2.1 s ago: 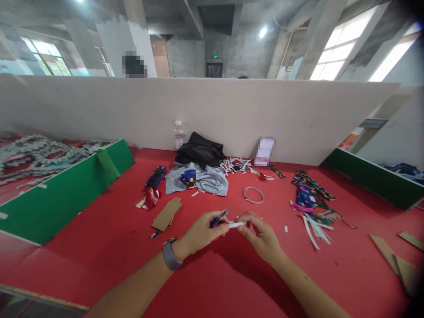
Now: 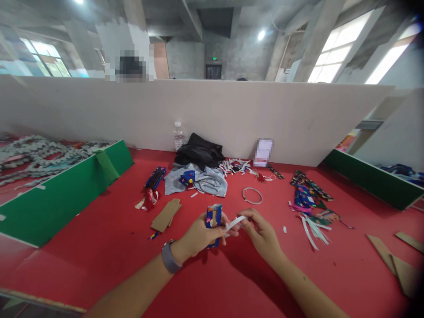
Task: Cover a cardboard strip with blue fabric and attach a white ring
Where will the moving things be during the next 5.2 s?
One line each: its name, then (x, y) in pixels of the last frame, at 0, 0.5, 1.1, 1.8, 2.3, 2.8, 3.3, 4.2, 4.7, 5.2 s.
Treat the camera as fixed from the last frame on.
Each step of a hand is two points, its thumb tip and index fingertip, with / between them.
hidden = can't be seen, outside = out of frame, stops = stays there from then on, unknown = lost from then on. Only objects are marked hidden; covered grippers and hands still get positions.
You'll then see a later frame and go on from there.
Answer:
blue fabric-covered cardboard strip: (213, 225) (214, 228) (216, 230) (218, 228) (224, 232) (225, 232) (227, 234) stops
white tape ring: (235, 223) (232, 215) (232, 214) (245, 223) (246, 239) (245, 237) stops
left hand: (232, 230)/(228, 226) (228, 222)/(223, 218) (232, 228)/(228, 222) (226, 215)/(224, 214) (232, 223)/(231, 226) (231, 224)/(233, 228) (228, 219)/(231, 228) stops
right hand: (243, 220)/(238, 216) (232, 231)/(233, 229) (240, 221)/(239, 222) (247, 215)/(248, 218) (241, 223)/(243, 227) (240, 225)/(241, 230) stops

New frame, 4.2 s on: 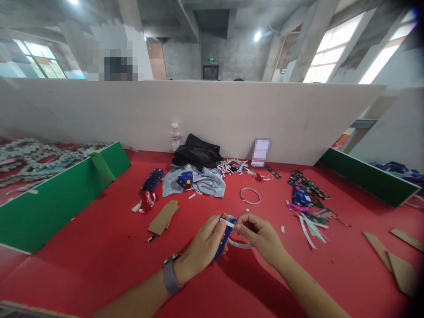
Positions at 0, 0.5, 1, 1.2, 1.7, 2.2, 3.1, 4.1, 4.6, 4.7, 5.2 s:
blue fabric-covered cardboard strip: (224, 237) (224, 237) (224, 237) (224, 237) (223, 237) (223, 238) (220, 252) (215, 239) (211, 226) stops
white tape ring: (241, 238) (241, 238) (241, 238) (241, 238) (241, 239) (242, 239) (241, 241) (243, 238) (236, 223) (236, 221) (240, 223)
left hand: (224, 221)/(229, 231) (224, 220)/(229, 232) (224, 219)/(229, 232) (225, 220)/(229, 232) (224, 220)/(231, 233) (229, 225)/(227, 232) (232, 234)/(226, 237) (222, 228)/(221, 230) (214, 222)/(216, 224) (214, 222)/(216, 224) (213, 218)/(212, 221)
right hand: (236, 224)/(238, 229) (236, 225)/(238, 229) (236, 224)/(238, 231) (236, 225)/(238, 231) (237, 226)/(238, 231) (237, 227)/(238, 231) (234, 232)/(235, 234) (241, 225)/(239, 228) (245, 222)/(242, 222) (245, 224)/(240, 222) (239, 242)/(233, 248)

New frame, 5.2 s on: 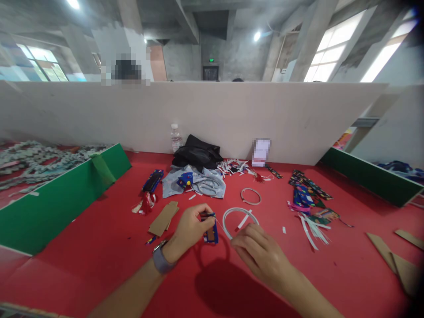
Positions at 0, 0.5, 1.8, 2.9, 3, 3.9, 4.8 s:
blue fabric-covered cardboard strip: (210, 229) (211, 229) hidden (228, 245) (228, 246) (227, 241) (225, 243)
white tape ring: (240, 224) (239, 222) (243, 212) (230, 217) stops
right hand: (239, 243)/(233, 250) (238, 238)/(234, 243) (243, 225)/(239, 226) (235, 225)/(238, 233) (236, 225)/(239, 234) (238, 223)/(240, 232) (234, 228)/(239, 235)

